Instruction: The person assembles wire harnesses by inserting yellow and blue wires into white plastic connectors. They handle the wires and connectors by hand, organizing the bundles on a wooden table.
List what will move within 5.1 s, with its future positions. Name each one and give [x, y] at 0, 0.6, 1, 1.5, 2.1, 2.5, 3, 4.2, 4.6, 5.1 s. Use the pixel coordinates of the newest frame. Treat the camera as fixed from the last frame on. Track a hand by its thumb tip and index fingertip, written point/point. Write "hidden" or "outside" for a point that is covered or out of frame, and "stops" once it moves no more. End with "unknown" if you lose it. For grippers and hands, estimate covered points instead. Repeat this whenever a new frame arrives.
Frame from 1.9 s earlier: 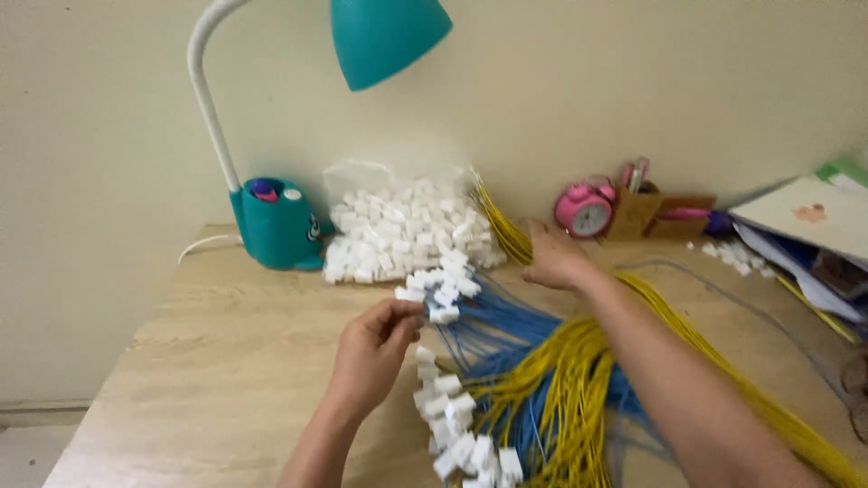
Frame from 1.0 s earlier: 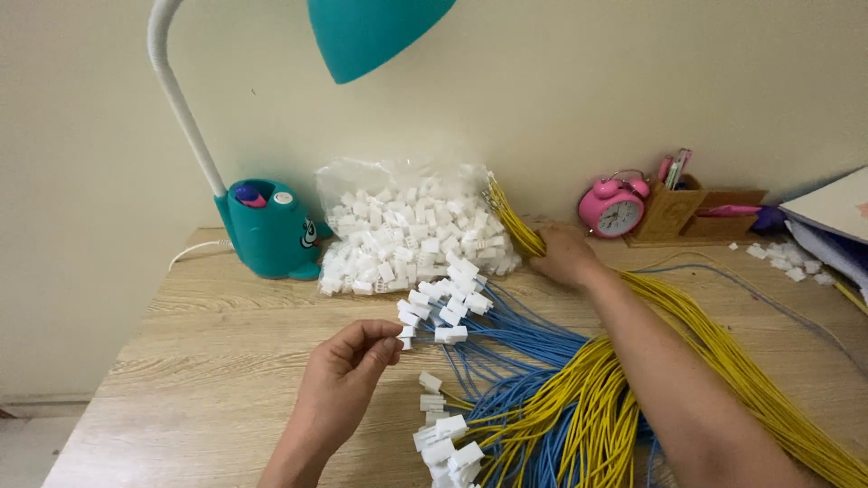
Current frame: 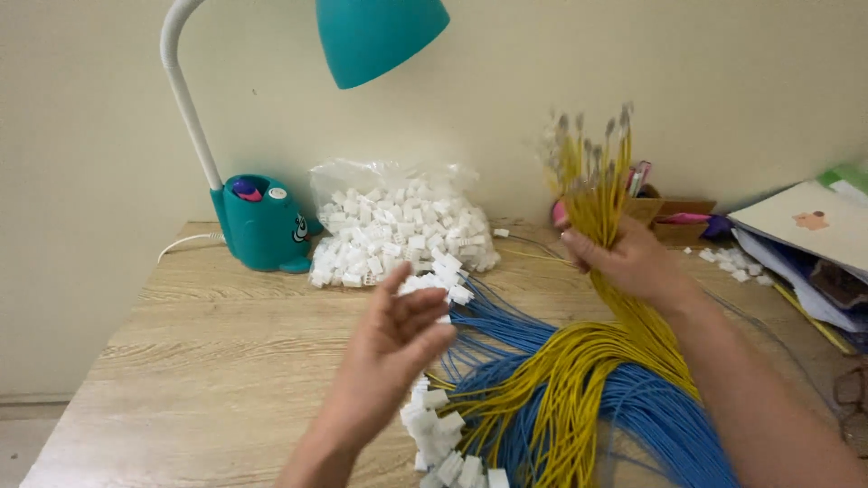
bundle of yellow wires with metal terminals: [597, 217] [482, 362] [475, 372] [466, 334] [473, 336] [479, 322] [494, 319] [496, 327] [529, 319] [503, 316]
single yellow wire: [536, 255] [536, 255] [521, 263] [541, 220] hidden hidden hidden hidden hidden hidden
left hand: [445, 332]/[405, 264] [477, 327]/[451, 307] [461, 340]/[451, 325] [458, 301]/[460, 281] [472, 307]/[471, 278] [351, 227]/[388, 253] [380, 249]/[408, 211] [425, 252]/[414, 216] [439, 296]/[428, 261] [519, 355]/[504, 331]
right hand: [566, 236]/[563, 238] [489, 412]/[480, 364] [539, 274]/[542, 271] [578, 246]/[577, 266] [472, 391]/[460, 301] [460, 351]/[488, 357] [471, 330]/[471, 309] [469, 349]/[474, 327] [488, 340]/[488, 332] [474, 321]/[471, 320]

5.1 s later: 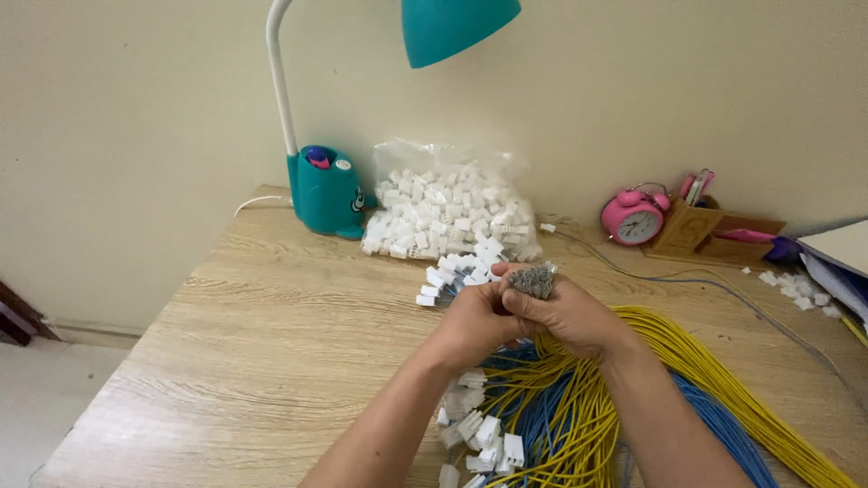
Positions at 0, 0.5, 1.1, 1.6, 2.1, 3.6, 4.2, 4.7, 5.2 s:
bundle of yellow wires with metal terminals: [534, 289] [516, 298] [521, 294] [517, 299] [522, 299] [653, 267] [518, 281] [514, 285] [510, 290]
white connector on blue wire: hidden hidden hidden hidden hidden [421, 306] [443, 295] [456, 293] [458, 295]
left hand: [545, 326]/[535, 306] [532, 304]/[510, 286] [486, 295]/[479, 282] [460, 288]/[467, 280] [471, 286]/[470, 272] [441, 316]/[432, 287] [438, 290]/[442, 284] [445, 285]/[458, 283] [448, 286]/[460, 285]
right hand: [506, 289]/[504, 290] [487, 334]/[491, 299] [494, 294]/[501, 318] [490, 305]/[494, 296] [486, 295]/[499, 305] [609, 252]/[609, 263] [483, 280]/[490, 285] [484, 291]/[487, 292] [481, 297]/[485, 292]

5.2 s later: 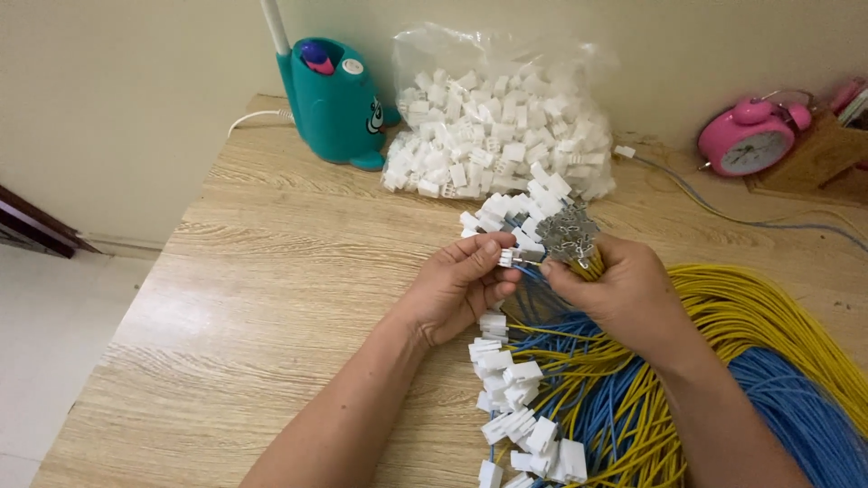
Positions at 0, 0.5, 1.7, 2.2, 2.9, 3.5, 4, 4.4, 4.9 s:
bundle of yellow wires with metal terminals: [583, 260] [573, 265] [602, 262] [580, 276] [595, 255] [623, 246] [718, 250] [662, 265] [633, 267]
white connector on blue wire: hidden hidden hidden hidden hidden [520, 256] [525, 256] [537, 263] [545, 265]
left hand: [497, 247]/[512, 243] [513, 257]/[519, 248] [519, 301]/[538, 281] [530, 267]/[534, 255] [507, 243]/[524, 238] [509, 262]/[513, 236] [521, 275]/[528, 237] [540, 268]/[543, 249] [535, 265]/[540, 253]
right hand: [542, 268]/[547, 258] [543, 272]/[567, 287] [560, 268]/[578, 306] [532, 288]/[560, 319] [558, 259]/[576, 297] [584, 249]/[600, 286] [666, 256]/[673, 283] [618, 273]/[648, 309] [604, 279]/[595, 269]

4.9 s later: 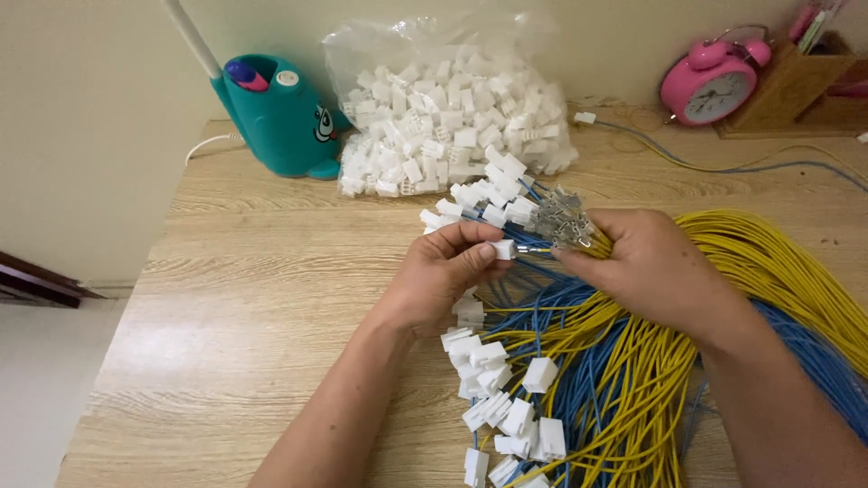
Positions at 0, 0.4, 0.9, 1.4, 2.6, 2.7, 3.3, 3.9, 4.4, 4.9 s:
bundle of yellow wires with metal terminals: [587, 239] [596, 236] [584, 240] [578, 239] [565, 252] [579, 250] [629, 236] [722, 198] [712, 209] [683, 305]
white connector on blue wire: [503, 249] [501, 238] [504, 248] [504, 250] [518, 257] [527, 254] [551, 230] [623, 192] [615, 209] [602, 349]
white connector with yellow and blue wires: hidden hidden hidden hidden hidden hidden hidden [472, 313] [477, 271] [486, 307]
left hand: [493, 251]/[497, 238] [487, 229]/[495, 228] [492, 232]/[507, 235] [493, 231]/[507, 238] [514, 237]/[516, 247] [517, 243]/[520, 245] [488, 313]/[496, 303] [457, 318]/[447, 316] [479, 268]/[493, 268] [480, 300]/[476, 312]
right hand: [559, 255]/[552, 246] [565, 251]/[561, 248] [557, 257]/[542, 236] [555, 259]/[543, 238] [537, 262]/[538, 252] [546, 269]/[529, 235] [582, 242]/[570, 222] [653, 200]/[649, 192] [648, 214]/[638, 203] [640, 337]/[620, 336]

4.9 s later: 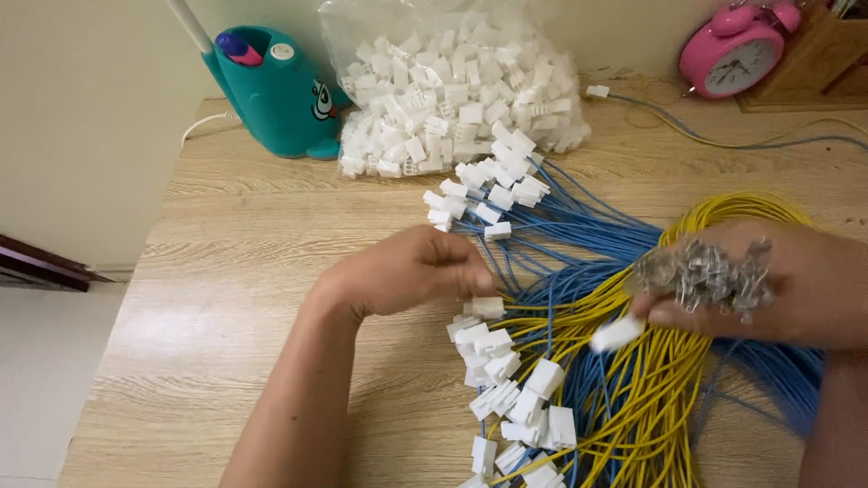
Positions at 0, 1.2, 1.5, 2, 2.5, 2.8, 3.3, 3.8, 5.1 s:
bundle of yellow wires with metal terminals: [705, 287] [626, 214] [622, 215] [634, 212] [623, 217] [629, 215] [632, 208] [611, 216] [601, 222]
left hand: [490, 283]/[486, 295] [538, 222]/[553, 212] [536, 226]/[548, 219] [532, 231]/[547, 210] [530, 235]/[549, 220] [527, 233]/[547, 217] [534, 225]/[535, 209] [521, 232]/[526, 215] [524, 235]/[513, 227]
right hand: [658, 320]/[636, 319] [577, 232]/[603, 258] [578, 232]/[598, 252] [587, 226]/[585, 232] [584, 235]/[580, 227] [592, 232]/[592, 232] [590, 219]/[583, 216] [580, 234]/[568, 215] [573, 241]/[560, 221]

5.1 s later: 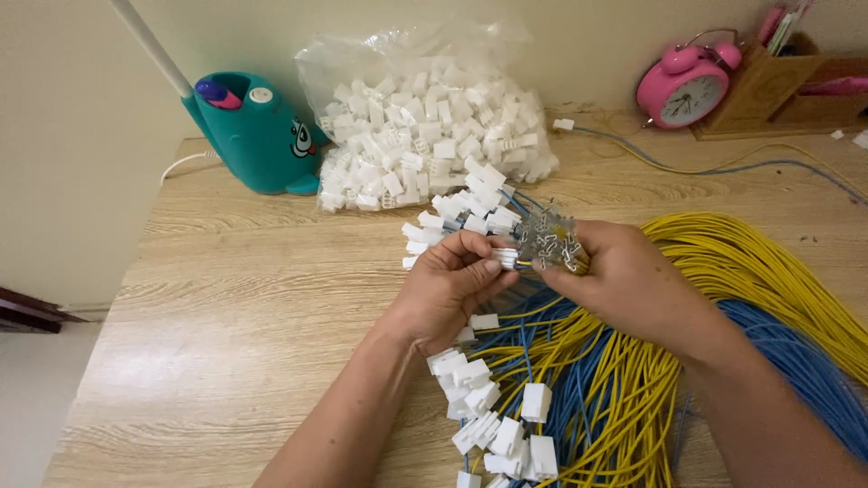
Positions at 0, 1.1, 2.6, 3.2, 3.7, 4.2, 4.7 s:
bundle of yellow wires with metal terminals: [567, 252] [561, 259] [631, 310] [647, 297] [636, 269] [603, 265] [612, 246]
white connector on blue wire: [505, 258] [506, 257] [567, 384] [570, 379] [536, 376] stops
left hand: [497, 266]/[486, 259] [497, 262]/[492, 252] [446, 300]/[468, 295] [448, 290]/[473, 297] [520, 291]/[524, 264] [528, 269]/[534, 255] [417, 243]/[419, 218]
right hand: [542, 271]/[530, 252] [532, 271]/[523, 256] [594, 343]/[566, 336] [603, 326]/[578, 327] [584, 299]/[555, 296] [563, 295]/[564, 310] [565, 263]/[554, 264]

